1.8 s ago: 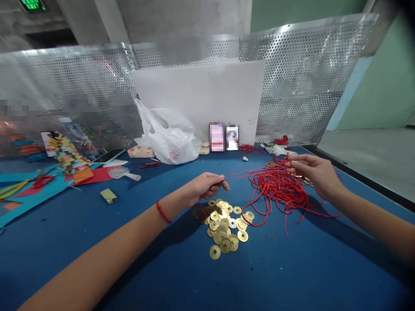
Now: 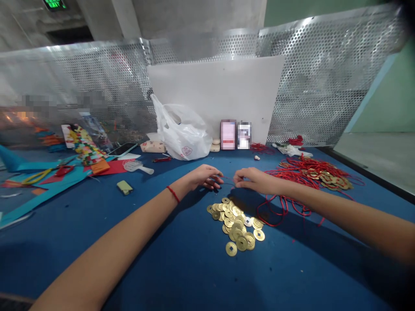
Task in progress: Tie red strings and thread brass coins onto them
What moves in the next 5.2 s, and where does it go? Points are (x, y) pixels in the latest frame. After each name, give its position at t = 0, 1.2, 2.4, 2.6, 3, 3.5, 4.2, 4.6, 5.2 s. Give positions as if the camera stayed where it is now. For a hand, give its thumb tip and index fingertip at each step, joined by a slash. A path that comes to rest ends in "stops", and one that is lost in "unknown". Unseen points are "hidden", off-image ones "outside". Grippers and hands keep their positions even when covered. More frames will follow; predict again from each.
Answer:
red string: (229, 184) (220, 183) hidden hidden (224, 166) (231, 162) (243, 157) (247, 156) (243, 178)
brass coin: (217, 181) (220, 173) hidden hidden (221, 163) (227, 167) (213, 166) (212, 165) (228, 167)
left hand: (226, 174)/(223, 178) (222, 171)/(223, 179) (227, 164)/(227, 174) (227, 164)/(227, 174) (222, 151)/(231, 164) (232, 167)/(228, 171) (218, 165)/(214, 167) (217, 161)/(214, 164) (234, 167)/(229, 167)
right hand: (236, 185)/(237, 189) (219, 184)/(221, 186) (217, 184)/(214, 185) (217, 183)/(215, 184) (226, 163)/(227, 167) (231, 160)/(231, 163) (299, 130)/(300, 129) (276, 124)/(278, 128) (230, 170)/(231, 169)

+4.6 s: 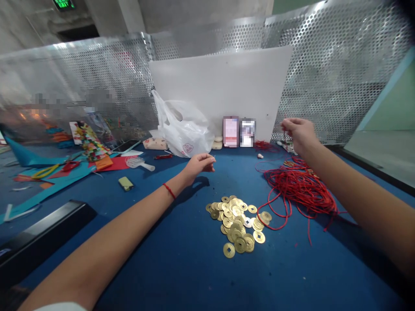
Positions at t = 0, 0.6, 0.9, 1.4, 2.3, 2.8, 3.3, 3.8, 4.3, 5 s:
red string: (250, 154) (244, 177) (246, 177) (240, 180) (242, 155) (243, 158) (238, 176) (230, 172) (229, 166) (225, 157)
brass coin: (213, 162) (228, 165) (229, 165) (235, 164) (219, 168) (215, 168) (220, 171) (223, 177) (208, 171) (198, 162)
left hand: (217, 159)/(215, 162) (234, 164)/(230, 165) (234, 163)/(228, 168) (241, 164)/(241, 168) (220, 165)/(221, 172) (217, 165)/(216, 171) (221, 167)/(222, 176) (224, 174)/(223, 182) (209, 169)/(208, 176) (198, 158)/(195, 165)
right hand: (281, 120)/(283, 124) (231, 168)/(232, 167) (234, 169)/(231, 171) (235, 146)/(238, 148) (265, 147)/(271, 147) (273, 151)/(278, 150) (260, 154)/(261, 151) (231, 172)/(235, 180) (248, 165)/(250, 172) (247, 158)/(248, 166)

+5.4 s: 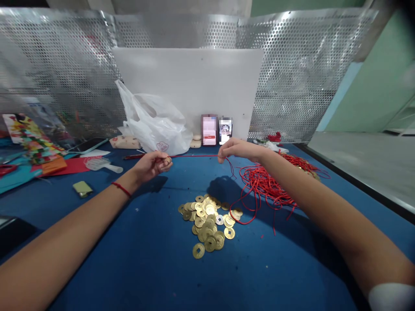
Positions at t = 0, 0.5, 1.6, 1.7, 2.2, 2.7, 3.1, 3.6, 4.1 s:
red string: (200, 155) (199, 156) (196, 155) (196, 155) (195, 156) (199, 162) (200, 161) (197, 180) (210, 177)
brass coin: (167, 161) (164, 158) (159, 157) (159, 158) (156, 156) (162, 159) (162, 161) (186, 150) (203, 172)
left hand: (168, 157)/(160, 164) (163, 154)/(157, 160) (160, 153)/(156, 158) (160, 154)/(158, 158) (155, 150)/(156, 157) (163, 153)/(165, 160) (163, 156)/(164, 163) (189, 154)/(191, 153) (209, 169)/(204, 178)
right hand: (220, 156)/(220, 162) (219, 158)/(220, 163) (220, 157)/(220, 162) (220, 157)/(220, 163) (221, 158)/(221, 164) (228, 168)/(228, 173) (231, 163)/(231, 168) (213, 172)/(211, 179) (208, 173)/(209, 181)

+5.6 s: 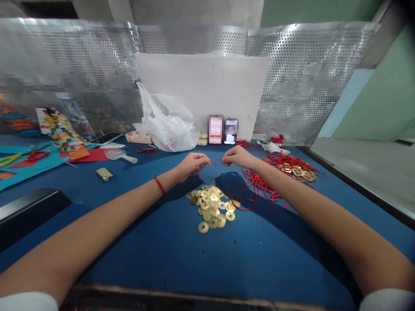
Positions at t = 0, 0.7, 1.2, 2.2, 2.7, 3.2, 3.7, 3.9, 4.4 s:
red string: (217, 162) (240, 172) (242, 167) (192, 182) (221, 171) (227, 191) (226, 190) (224, 189) (227, 189)
brass coin: (208, 162) (224, 169) (224, 168) (203, 154) (210, 165) hidden hidden hidden hidden
brass coin: hidden hidden hidden hidden (212, 196) (237, 172) (227, 178) (224, 178) (228, 177)
left hand: (212, 160)/(210, 165) (228, 172)/(224, 175) (227, 167)/(225, 172) (208, 154)/(205, 156) (213, 164)/(212, 167) (223, 172)/(219, 176) (227, 177)/(222, 181) (226, 178)/(221, 183) (227, 181)/(222, 185)
right hand: (223, 161)/(224, 165) (252, 174)/(252, 176) (260, 167)/(259, 169) (211, 214)/(212, 194) (207, 205)/(211, 203) (223, 174)/(230, 175) (222, 178)/(226, 186) (220, 176)/(224, 184) (225, 174)/(224, 180)

